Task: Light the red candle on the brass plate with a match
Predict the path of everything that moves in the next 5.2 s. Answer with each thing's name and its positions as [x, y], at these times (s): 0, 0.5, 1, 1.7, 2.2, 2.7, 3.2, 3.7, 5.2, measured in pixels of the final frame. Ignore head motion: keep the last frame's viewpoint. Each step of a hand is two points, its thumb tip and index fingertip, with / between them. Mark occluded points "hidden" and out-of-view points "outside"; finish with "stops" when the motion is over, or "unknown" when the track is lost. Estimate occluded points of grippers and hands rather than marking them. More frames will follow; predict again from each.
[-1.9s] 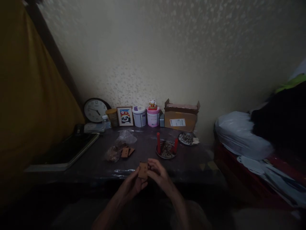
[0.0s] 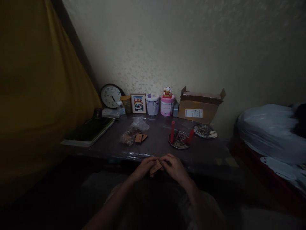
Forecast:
small brown matchbox: [156, 167] [155, 168] [156, 167] [155, 169] [156, 168] [154, 160] [154, 158] [153, 160] [157, 158]
left hand: [157, 162]/[161, 159] [157, 162]/[161, 159] [157, 162]/[161, 159] [158, 163]/[161, 160] [159, 163]/[161, 161] [153, 158]/[157, 153] [153, 157]/[156, 151] [153, 157]/[156, 152] [156, 152]/[159, 152]
right hand: [163, 160]/[159, 162] [163, 162]/[160, 164] [163, 164]/[160, 164] [163, 165]/[160, 168] [165, 166]/[163, 168] [167, 157]/[165, 157] [157, 161]/[157, 163] [157, 161]/[157, 164] [161, 157]/[163, 159]

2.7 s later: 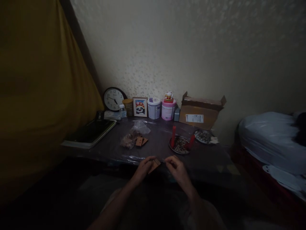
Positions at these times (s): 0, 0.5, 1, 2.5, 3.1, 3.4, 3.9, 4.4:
small brown matchbox: [154, 165] [154, 163] [153, 165] [157, 163] [160, 161] stops
left hand: [153, 162]/[157, 157] [153, 161]/[157, 156] [153, 161]/[157, 157] [156, 157]/[159, 157] [158, 161]/[159, 157] stops
right hand: [168, 162]/[165, 162] [157, 165]/[157, 168] [157, 166]/[157, 169] [162, 162]/[163, 164] [162, 161]/[165, 164] [163, 161]/[165, 163] [163, 161]/[166, 164] [166, 159]/[167, 158]

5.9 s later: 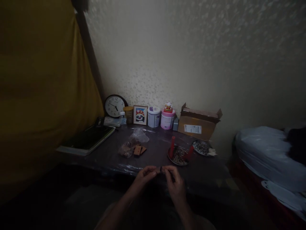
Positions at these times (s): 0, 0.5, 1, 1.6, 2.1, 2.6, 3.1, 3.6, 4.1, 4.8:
wooden match: [163, 167] [161, 167] [160, 165] [159, 164] [161, 164] [161, 165] [161, 165] [161, 164] [163, 164] [168, 160]
left hand: [156, 173]/[156, 168] [154, 172]/[155, 167] [153, 169]/[153, 166] [152, 167]/[153, 165] [154, 169]/[154, 167] [154, 170]/[154, 167] [154, 169]/[154, 167] [154, 169]/[154, 167] stops
right hand: [166, 171]/[164, 170] [165, 170]/[162, 170] [164, 169]/[162, 168] [163, 168]/[161, 167] [165, 168]/[162, 167] [165, 168]/[163, 167] [165, 168]/[163, 166] [166, 167]/[163, 166] [167, 167]/[164, 165] [172, 162]/[170, 161]

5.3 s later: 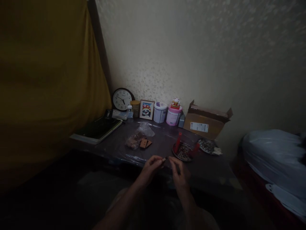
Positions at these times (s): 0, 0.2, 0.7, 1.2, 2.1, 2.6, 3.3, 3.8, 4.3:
small brown matchbox: [164, 160] [164, 160] [164, 160] [164, 163] [164, 164] [161, 160] [155, 158] stops
wooden match: [168, 158] [168, 158] [168, 158] [177, 158] [172, 161] [177, 157] [182, 156] stops
left hand: [161, 161]/[162, 160] [161, 161]/[162, 160] [162, 161]/[162, 160] [162, 161]/[162, 161] [162, 162]/[162, 161] [159, 159]/[159, 160] [154, 156]/[156, 157] stops
right hand: [172, 163]/[170, 159] [172, 163]/[170, 159] [173, 163]/[170, 159] [178, 160]/[174, 158] [176, 162]/[172, 160] [182, 158]/[179, 159] [187, 158]/[185, 159] [188, 157]/[186, 158] [188, 155]/[186, 156]

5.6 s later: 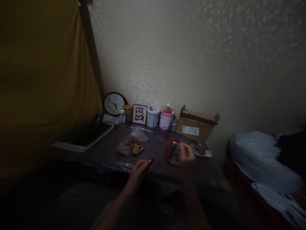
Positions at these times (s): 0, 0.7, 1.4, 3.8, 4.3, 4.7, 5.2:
wooden match: [177, 144] [176, 139] [176, 138] [220, 153] [209, 156] [208, 156] [206, 156]
right hand: [181, 144]/[181, 144] [180, 140]/[180, 139] [179, 139]/[179, 139] [224, 156]/[225, 157] [213, 158]/[214, 159] [211, 157]/[210, 158] [209, 157]/[208, 158]

